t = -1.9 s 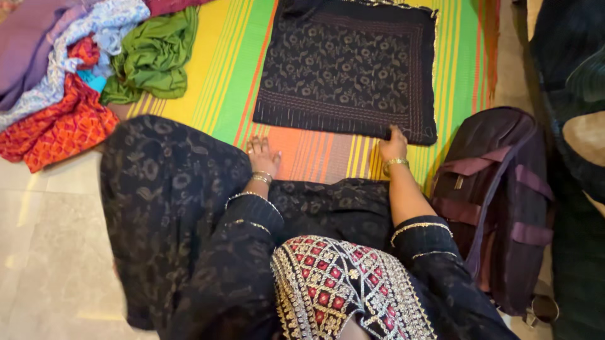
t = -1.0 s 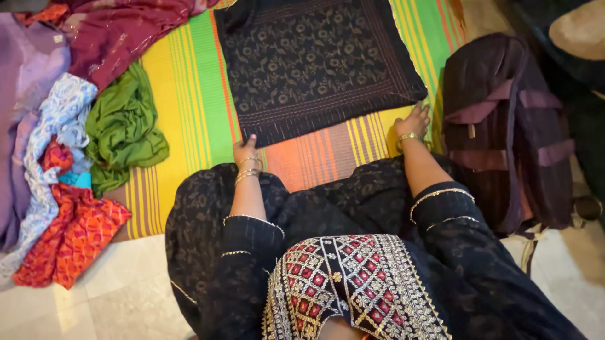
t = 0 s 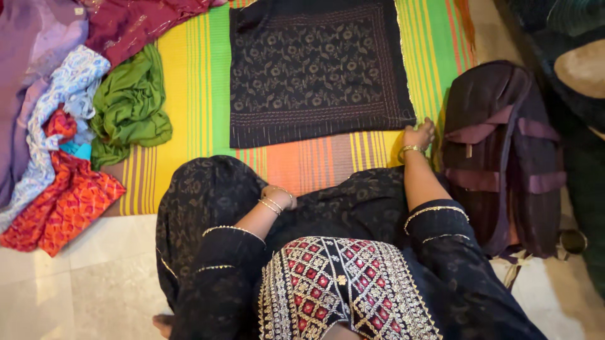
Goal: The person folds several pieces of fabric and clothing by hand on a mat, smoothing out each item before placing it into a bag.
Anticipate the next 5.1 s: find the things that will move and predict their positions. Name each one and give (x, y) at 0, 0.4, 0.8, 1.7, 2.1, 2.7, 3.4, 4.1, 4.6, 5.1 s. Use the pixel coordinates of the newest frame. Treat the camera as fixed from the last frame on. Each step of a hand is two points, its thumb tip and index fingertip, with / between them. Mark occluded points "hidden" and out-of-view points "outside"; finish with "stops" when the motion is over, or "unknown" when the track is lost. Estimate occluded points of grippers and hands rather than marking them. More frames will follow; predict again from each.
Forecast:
folded black floral scarf with gold trim: (320, 68) (320, 68) (320, 68) (320, 68) (320, 68) (320, 68) (318, 69) (321, 85) stops
left hand: (294, 200)/(288, 199) (324, 199)/(319, 202) (314, 202)/(309, 202) (270, 137)/(262, 129) (276, 136)/(261, 122) (280, 136)/(264, 121) (251, 135)/(235, 134) (283, 175)/(276, 174) (328, 180)/(325, 188) (322, 170)/(327, 169)
right hand: (409, 124)/(430, 112) (410, 124)/(426, 117) (413, 124)/(422, 118) (396, 134)/(402, 120) (288, 145)/(280, 129) (402, 111)/(424, 101) (406, 123)/(406, 130) (397, 110)/(399, 112) (346, 133)/(350, 125) (328, 172)/(327, 165)

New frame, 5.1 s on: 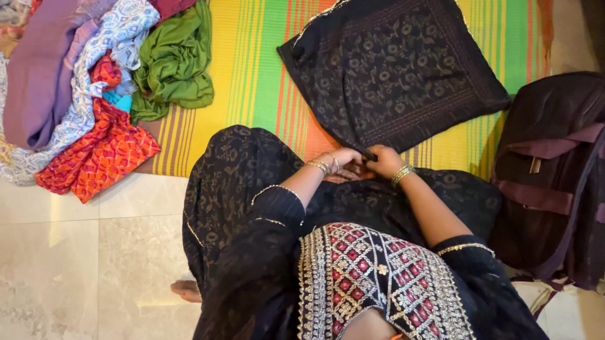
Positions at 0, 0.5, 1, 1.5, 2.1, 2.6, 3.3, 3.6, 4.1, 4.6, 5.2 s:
folded black floral scarf with gold trim: (393, 68) (398, 84) (400, 91) (399, 90) (404, 82) (358, 213) outside (400, 8) (390, 51) stops
left hand: (361, 160)/(365, 160) (307, 101)/(307, 103) (283, 100)/(272, 98) (297, 100)/(288, 100) (302, 105)/(297, 104) (168, 174)/(183, 135) outside (249, 63)/(247, 62) (307, 130)/(310, 127) (284, 339)/(296, 333) (295, 216)/(303, 218)
right hand: (368, 164)/(366, 156) (425, 172)/(418, 169) (419, 177)/(413, 177) (418, 178)/(412, 178) (449, 169)/(446, 165) (594, 213)/(591, 207) outside (545, 112)/(560, 96) (453, 145)/(464, 139) (443, 149)/(452, 143) (432, 144)/(439, 136)

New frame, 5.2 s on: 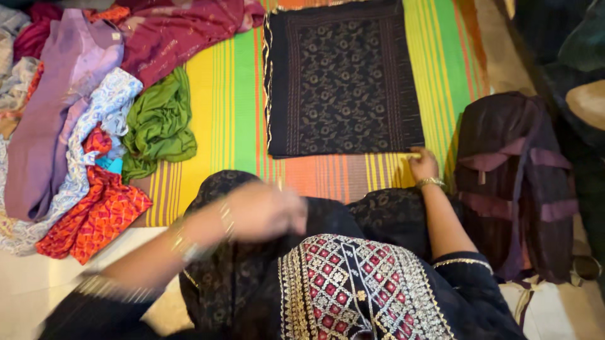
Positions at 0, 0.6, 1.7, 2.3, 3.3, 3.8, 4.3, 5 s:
left hand: (285, 223)/(292, 225) (306, 88)/(294, 73) (306, 95)/(293, 84) (310, 99)/(298, 88) (308, 100)/(296, 89) (308, 97)/(297, 84) (309, 92)/(298, 77) (275, 73)/(289, 96)
right hand: (407, 154)/(412, 146) (350, 83)/(361, 67) (368, 87)/(381, 76) (374, 93)/(388, 86) (371, 99)/(386, 91) (375, 126)/(388, 116) (377, 117)/(390, 103) (398, 157)/(418, 148)

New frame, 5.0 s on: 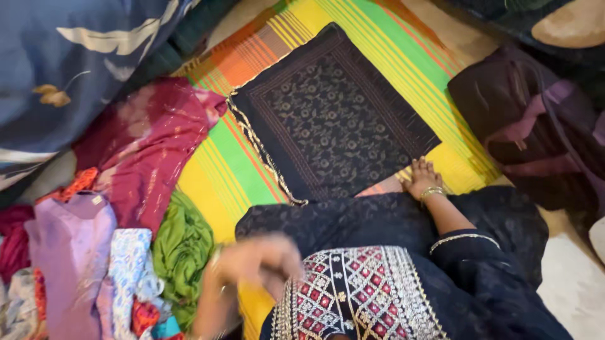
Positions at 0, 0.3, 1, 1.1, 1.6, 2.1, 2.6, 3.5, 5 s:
folded black floral scarf with gold trim: (331, 118) (331, 118) (331, 118) (331, 118) (331, 118) (331, 118) (331, 118) (303, 94) (359, 3)
left hand: (262, 285)/(285, 279) outside (304, 202)/(312, 201) (295, 151)/(293, 145) (276, 145)/(261, 133) (278, 155)/(263, 143) (280, 151)/(264, 139) (291, 158)/(280, 164) unknown
right hand: (400, 178)/(413, 156) (399, 189)/(411, 172) (400, 179)/(403, 171) (405, 170)/(407, 162) (336, 149)/(331, 139) (307, 122)/(312, 99) (401, 102)/(412, 91) (401, 111)/(418, 99) (490, 10)/outside

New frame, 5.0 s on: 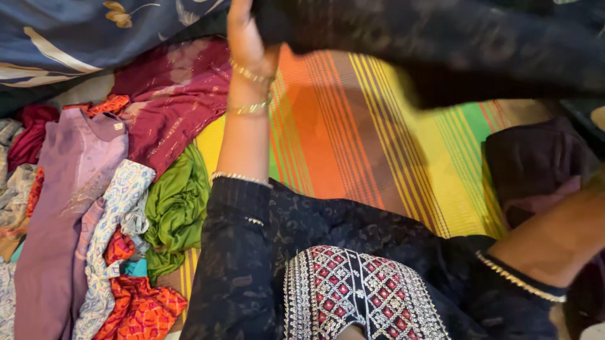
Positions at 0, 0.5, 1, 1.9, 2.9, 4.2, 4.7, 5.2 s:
folded black floral scarf with gold trim: (430, 47) (380, 102) stops
right hand: (539, 82)/(561, 74) (449, 182)/(450, 185) (432, 186)/(438, 181) (370, 222)/(386, 224) (356, 225)/(353, 216) (324, 159)/(331, 143) (424, 150)/(445, 144) (345, 155)/(351, 138)

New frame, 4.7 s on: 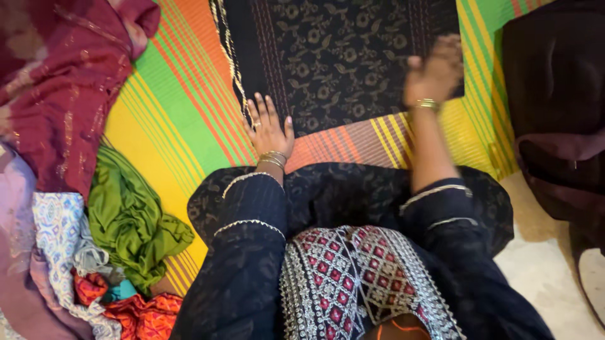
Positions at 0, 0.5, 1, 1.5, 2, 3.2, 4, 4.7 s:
right hand: (415, 58)/(447, 38) (304, 94)/(307, 64) (370, 46)/(395, 18) (297, 103)/(294, 85) (409, 55)/(441, 29) (451, 52)/(478, 37) (386, 78)/(412, 45) (279, 105)/(278, 75)

